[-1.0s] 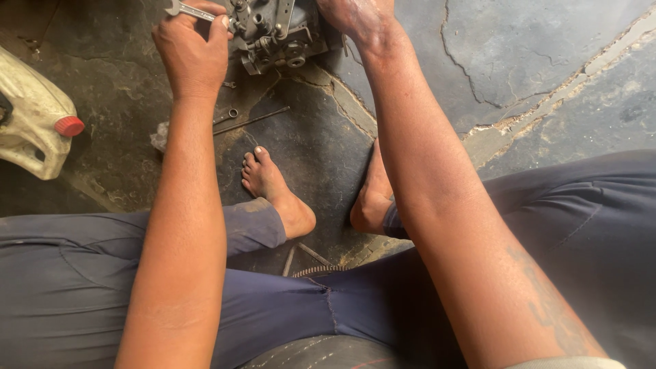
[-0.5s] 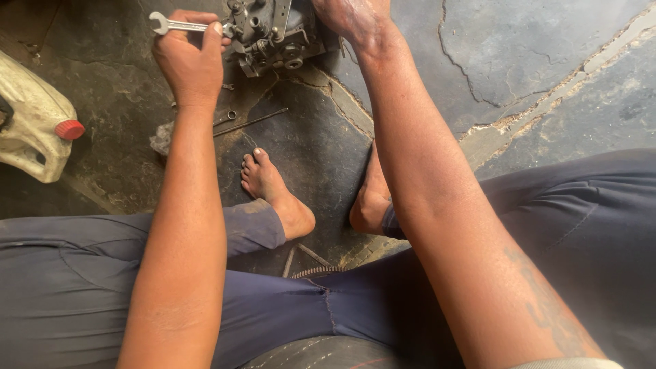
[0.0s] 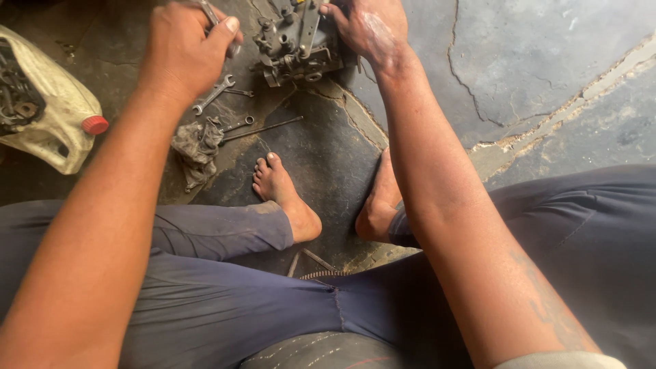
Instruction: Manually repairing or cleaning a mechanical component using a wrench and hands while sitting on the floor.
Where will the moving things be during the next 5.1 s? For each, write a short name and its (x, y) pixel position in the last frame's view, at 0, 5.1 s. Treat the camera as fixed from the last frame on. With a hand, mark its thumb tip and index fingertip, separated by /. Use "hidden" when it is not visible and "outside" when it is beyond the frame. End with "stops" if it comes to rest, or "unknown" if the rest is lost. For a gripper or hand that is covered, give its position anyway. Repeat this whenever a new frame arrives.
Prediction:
small silver open-ended wrench: (217, 23) outside
left hand: (234, 20)/(233, 32) (244, 3)/outside

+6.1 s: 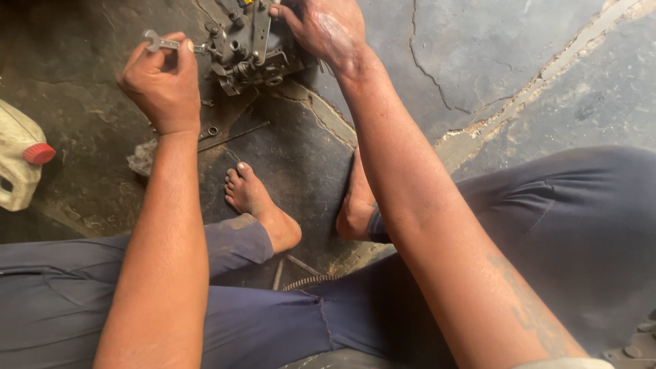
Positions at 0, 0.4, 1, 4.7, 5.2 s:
small silver open-ended wrench: (178, 45) (186, 65) (194, 79) (202, 73) (208, 81)
left hand: (183, 47)/(182, 39) (192, 59)/(188, 53) (194, 81)/(193, 73) (200, 74)/(193, 70) (210, 90)/(201, 90)

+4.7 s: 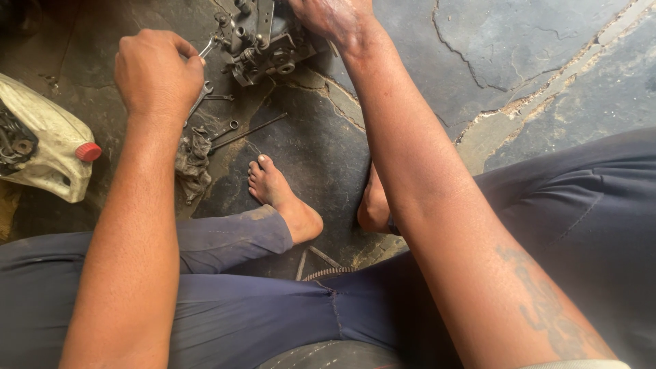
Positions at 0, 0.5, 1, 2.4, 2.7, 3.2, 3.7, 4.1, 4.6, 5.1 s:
small silver open-ended wrench: (200, 56) (211, 65) (222, 69) hidden (204, 47) (212, 65) (223, 74) (214, 76) (203, 78) (197, 57)
left hand: (198, 58)/(191, 55) (213, 74)/(205, 74) (227, 79)/(215, 77) (185, 23)/(175, 5) (187, 46)/(185, 39) (214, 71)/(203, 71) (228, 77)/(219, 72) (227, 76)/(219, 71) (205, 82)/(200, 78) (195, 58)/(189, 56)

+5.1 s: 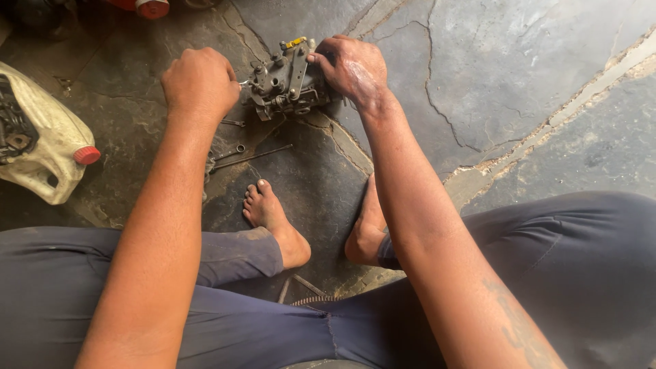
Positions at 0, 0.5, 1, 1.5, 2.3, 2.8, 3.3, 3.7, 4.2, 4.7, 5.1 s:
small silver open-ended wrench: (237, 85) (243, 87) (243, 89) (243, 90) (242, 82) (244, 85) (247, 87) (249, 89) (250, 95) (253, 100) (251, 102)
left hand: (234, 85)/(230, 83) (233, 87)/(226, 87) (231, 75)/(228, 72) (242, 91)/(236, 91) (229, 80)/(231, 77) (232, 73)/(229, 67) (238, 67)/(238, 59) (250, 91)/(244, 88) (253, 96)/(246, 101) (257, 102)/(252, 104) (255, 102)/(252, 106)

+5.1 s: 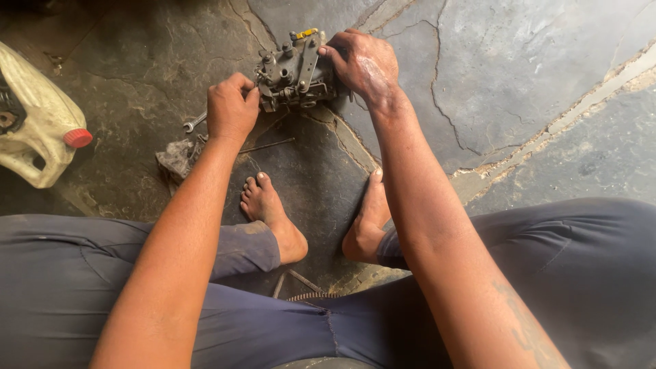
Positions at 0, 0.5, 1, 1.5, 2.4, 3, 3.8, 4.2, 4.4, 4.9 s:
small silver open-ended wrench: (252, 88) (245, 81) (245, 66) (247, 73) (253, 76) (244, 68) (229, 75) (261, 81) (231, 60) (230, 74)
left hand: (256, 88)/(253, 92) (247, 85)/(244, 83) (230, 79)/(221, 72) (262, 78)/(261, 69) (260, 73)/(262, 70) (259, 82)/(257, 58) (221, 77)/(238, 71) (269, 88)/(271, 72) (238, 60)/(242, 68) (237, 65)/(233, 66)

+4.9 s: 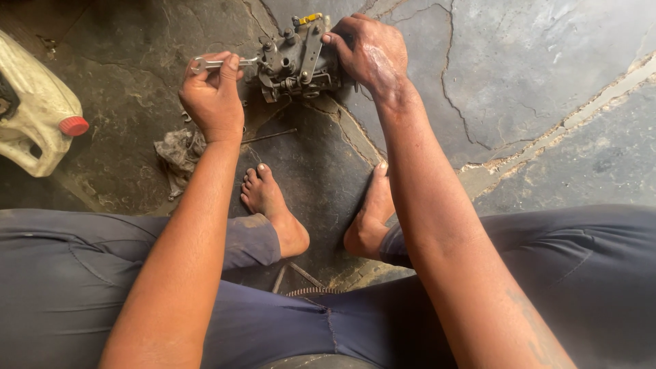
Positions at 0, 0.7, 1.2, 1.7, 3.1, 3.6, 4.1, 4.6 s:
small silver open-ended wrench: (226, 64) (222, 65) (218, 70) (229, 73) (237, 87) (237, 72) (240, 46) (234, 57)
left hand: (232, 54)/(229, 55) (237, 57)/(237, 53) (233, 61)/(231, 59) (247, 64)/(246, 61) (252, 73)/(252, 67) (255, 65)/(257, 60) (257, 55)/(258, 55) (254, 58)/(255, 54)
right hand: (323, 38)/(337, 34) (328, 40)/(336, 23) (360, 32)/(377, 15) (403, 48)/(378, 59) (397, 52)/(377, 68) stops

